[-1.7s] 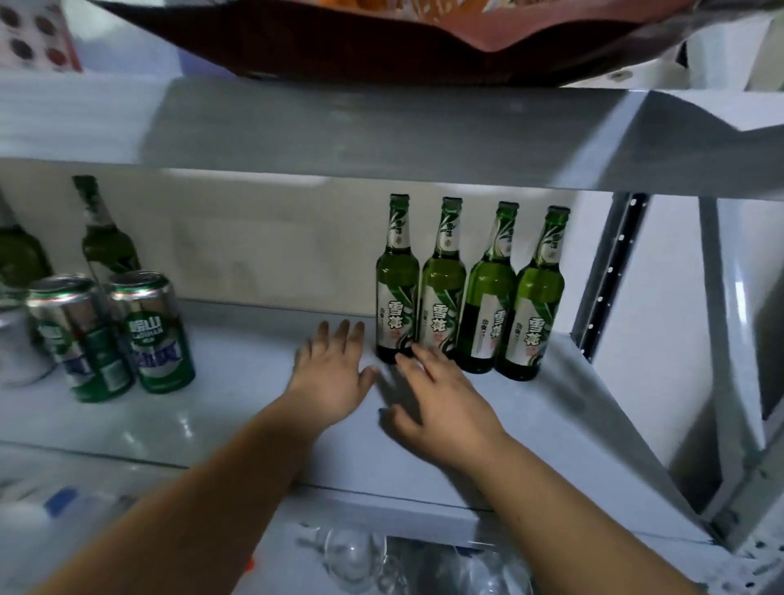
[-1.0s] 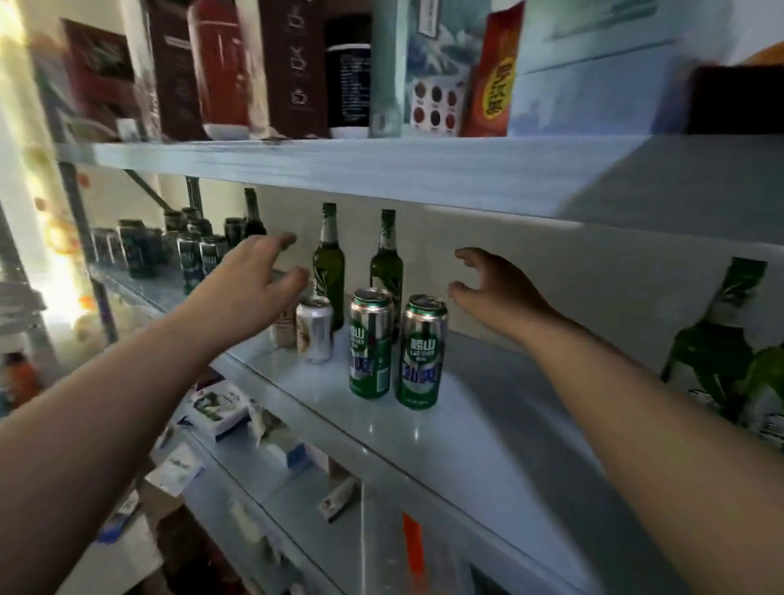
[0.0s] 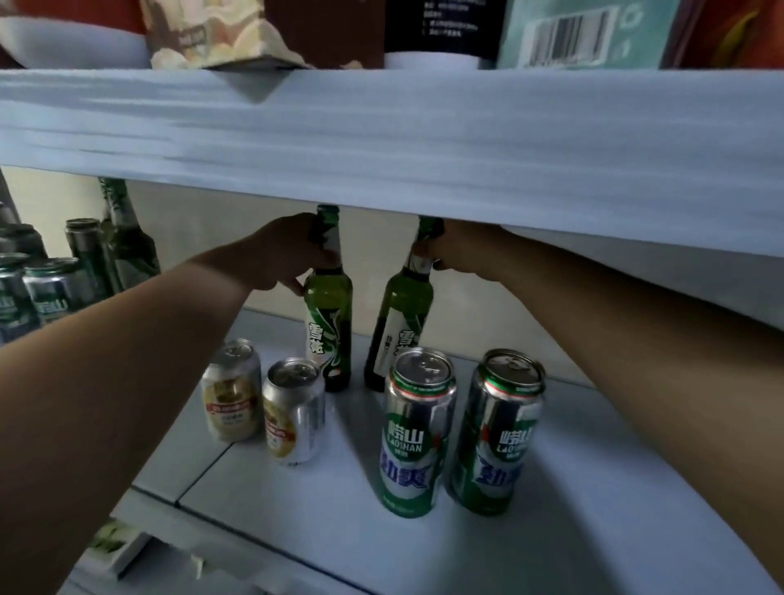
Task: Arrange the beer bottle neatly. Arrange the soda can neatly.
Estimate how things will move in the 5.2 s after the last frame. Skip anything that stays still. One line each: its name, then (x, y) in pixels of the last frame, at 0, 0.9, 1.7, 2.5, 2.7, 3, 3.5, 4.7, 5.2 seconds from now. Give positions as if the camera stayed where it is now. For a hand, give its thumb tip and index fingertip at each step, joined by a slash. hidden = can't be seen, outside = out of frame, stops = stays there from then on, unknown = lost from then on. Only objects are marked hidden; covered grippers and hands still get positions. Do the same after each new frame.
green glass beer bottle: (327, 313) (628, 370) (706, 394) (647, 399) stops
green glass beer bottle: (402, 313) (731, 395) outside (697, 447) stops
green glass beer bottle: (135, 248) (135, 248) (135, 248) (135, 248) (135, 248) (135, 248) (135, 248) (98, 238) (177, 268)
left hand: (347, 266)/(337, 245) (659, 316)/(655, 288) (746, 332)/(694, 293) (300, 572)/(244, 409) outside outside outside unknown
right hand: (415, 250)/(417, 255) (741, 294)/(755, 314) outside (348, 548)/(343, 372) (37, 547)/(24, 376) outside (42, 292)/(82, 254) (111, 219)/(144, 198) (203, 233)/(239, 202)

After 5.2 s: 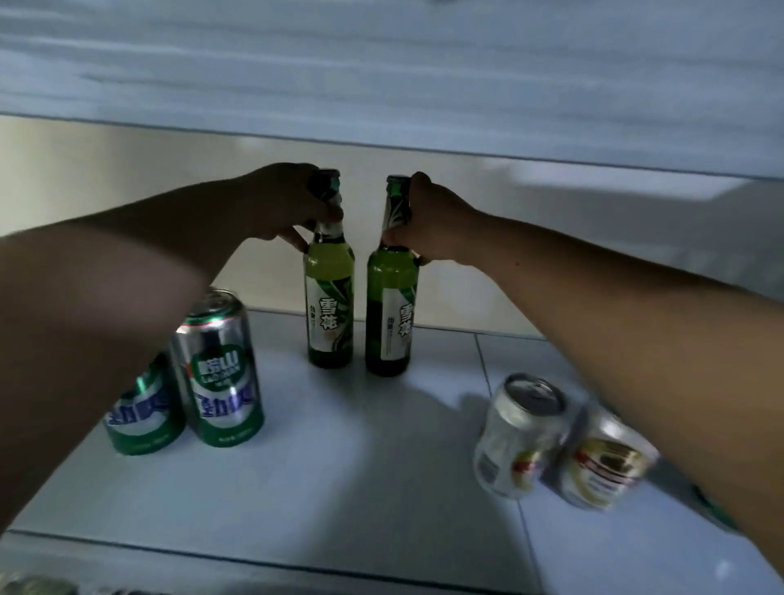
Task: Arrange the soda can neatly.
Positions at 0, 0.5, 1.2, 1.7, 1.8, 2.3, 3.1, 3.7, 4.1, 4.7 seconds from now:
green glass beer bottle: hidden (540, 308) (730, 308) outside outside outside stops
green glass beer bottle: (391, 292) (621, 323) outside outside outside outside stops
tall green and silver can: outside outside outside outside outside outside (716, 390) (694, 364) (682, 359) (682, 359)
tall green and silver can: outside outside outside outside outside outside (728, 383) (711, 368) (700, 391) (700, 391)
right hand: (381, 240)/(408, 195) (640, 273)/(638, 214) outside outside outside outside (755, 357)/(732, 297) (743, 327)/(728, 308) (751, 360)/(758, 288) (395, 427)/(397, 306)

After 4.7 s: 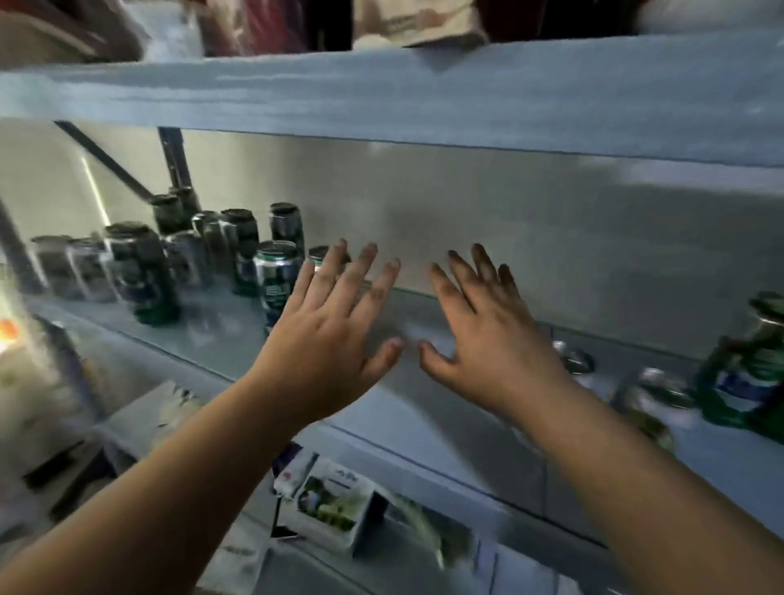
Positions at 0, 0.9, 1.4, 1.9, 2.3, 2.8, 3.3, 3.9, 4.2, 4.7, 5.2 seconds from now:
tall green and silver can: (278, 282) (361, 290) (557, 306) (629, 322) (612, 318) stops
tall green and silver can: (325, 258) (430, 300) (612, 323) (691, 342) (663, 343) stops
tall green and silver can: (241, 252) (241, 252) (241, 252) (241, 252) (241, 252) (241, 252) (224, 250) (255, 251) (334, 266) (471, 294) (516, 303)
tall green and silver can: (287, 228) (287, 228) (287, 228) (287, 228) (287, 228) (287, 228) (287, 228) (309, 256) (382, 274) (514, 308) (564, 314)
left hand: (398, 340)/(388, 266) (371, 282)/(369, 246) (564, 298)/(562, 259) (628, 315)/(632, 272) (613, 283)/(610, 226) (354, 274)/(349, 220) (228, 231)/(215, 194) (263, 224)/(255, 211) (338, 242)/(340, 224) (480, 267)/(486, 249) (524, 277)/(538, 255)
right hand: (418, 341)/(435, 260) (426, 290)/(438, 253) (601, 310)/(609, 269) (675, 326)/(684, 283) (632, 313)/(651, 234) (353, 285)/(356, 210) (270, 232)/(268, 184) (290, 232)/(297, 214) (356, 250)/(376, 227) (499, 280)/(516, 251) (554, 288)/(575, 259)

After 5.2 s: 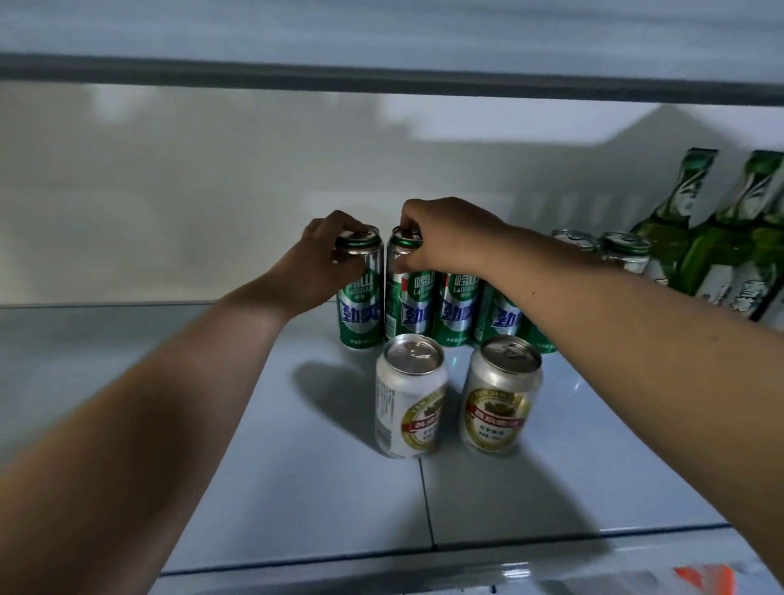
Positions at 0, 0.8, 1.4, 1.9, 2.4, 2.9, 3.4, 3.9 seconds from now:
tall green and silver can: (359, 290) (385, 281) stops
tall green and silver can: outside outside outside outside outside outside (107, 333) (281, 302)
tall green and silver can: outside outside outside outside outside outside outside (204, 303)
left hand: (360, 261)/(367, 232) outside outside outside outside outside outside (177, 293)/(185, 226)
right hand: (393, 267)/(406, 229) outside outside outside outside outside (24, 330)/(10, 263) (249, 292)/(239, 242)

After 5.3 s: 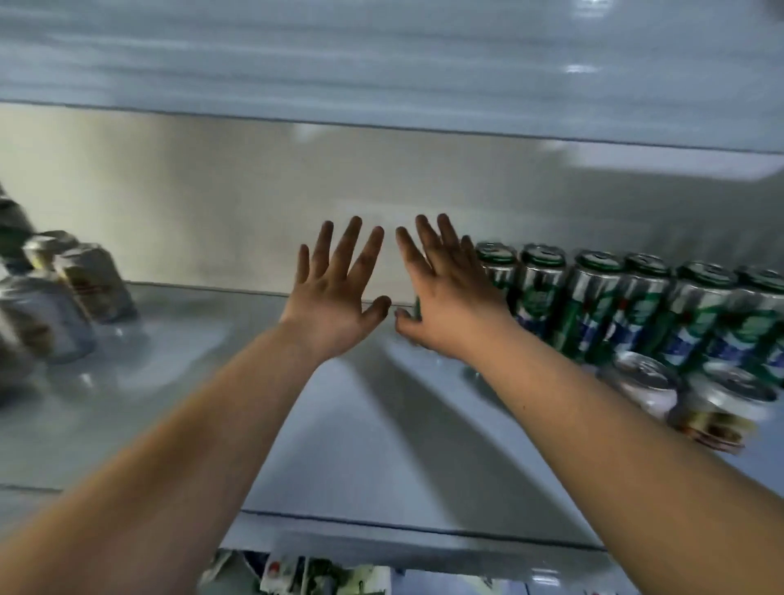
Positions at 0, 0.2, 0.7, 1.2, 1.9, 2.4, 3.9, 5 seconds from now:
tall green and silver can: (10, 233) (10, 233) (10, 233) outside outside (200, 223) (389, 279) (389, 279)
short silver and gold can: (639, 386) (639, 386) (639, 386) (639, 386) (639, 386) (639, 386) (639, 386) (378, 391)
short silver and gold can: (723, 409) (723, 409) (723, 409) (723, 409) (723, 409) (723, 409) (723, 409) (438, 387)
left hand: (387, 299)/(376, 227) (298, 310)/(277, 233) outside outside outside (208, 203)/(200, 173) (468, 383)/(468, 324) (378, 400)/(384, 341)
right hand: (394, 311)/(404, 225) (308, 327)/(311, 237) (74, 336)/(57, 246) (92, 320)/(94, 273) (89, 310)/(103, 293) (255, 337)/(270, 331) (516, 479)/(522, 464) (416, 414)/(440, 340)

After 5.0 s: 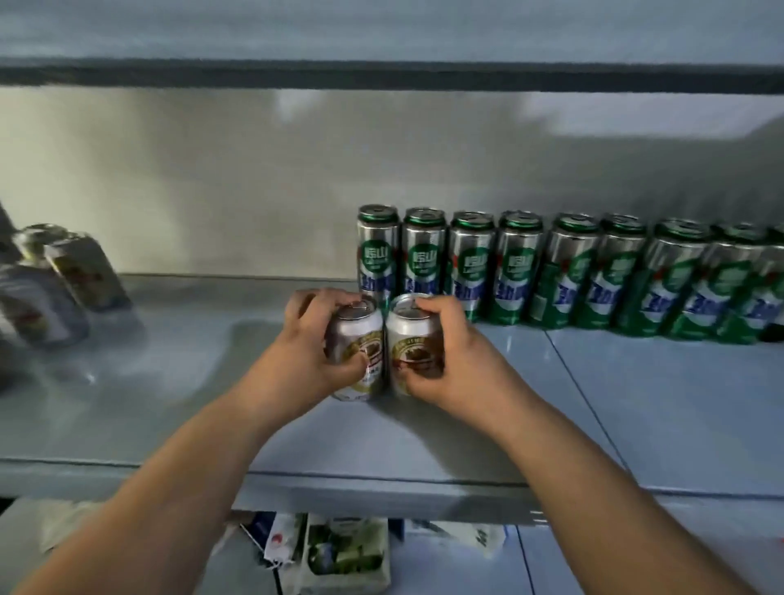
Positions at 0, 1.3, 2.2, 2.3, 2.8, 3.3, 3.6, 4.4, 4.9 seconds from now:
short silver and gold can: (355, 348) (285, 277) (280, 270) (280, 270) (280, 270) (280, 270) (280, 270) hidden hidden
short silver and gold can: (415, 345) (322, 279) (297, 274) stops
short silver and gold can: hidden hidden outside outside (109, 311) (209, 279) (207, 276) (223, 281) (219, 279)
short silver and gold can: hidden hidden (30, 309) (38, 309) (173, 316) (207, 343) (211, 312) (260, 283) (257, 283)
left hand: (360, 361)/(362, 304) (283, 302)/(269, 238) outside outside (68, 309)/(67, 269) (175, 278)/(188, 246) (180, 278)/(180, 245) (196, 287)/(191, 238) (199, 294)/(184, 229)
right hand: (396, 372)/(416, 301) (317, 297)/(332, 242) outside outside (123, 320)/(134, 276) (181, 368)/(152, 292) (168, 325)/(167, 272) (223, 295)/(240, 248) (217, 301)/(236, 232)

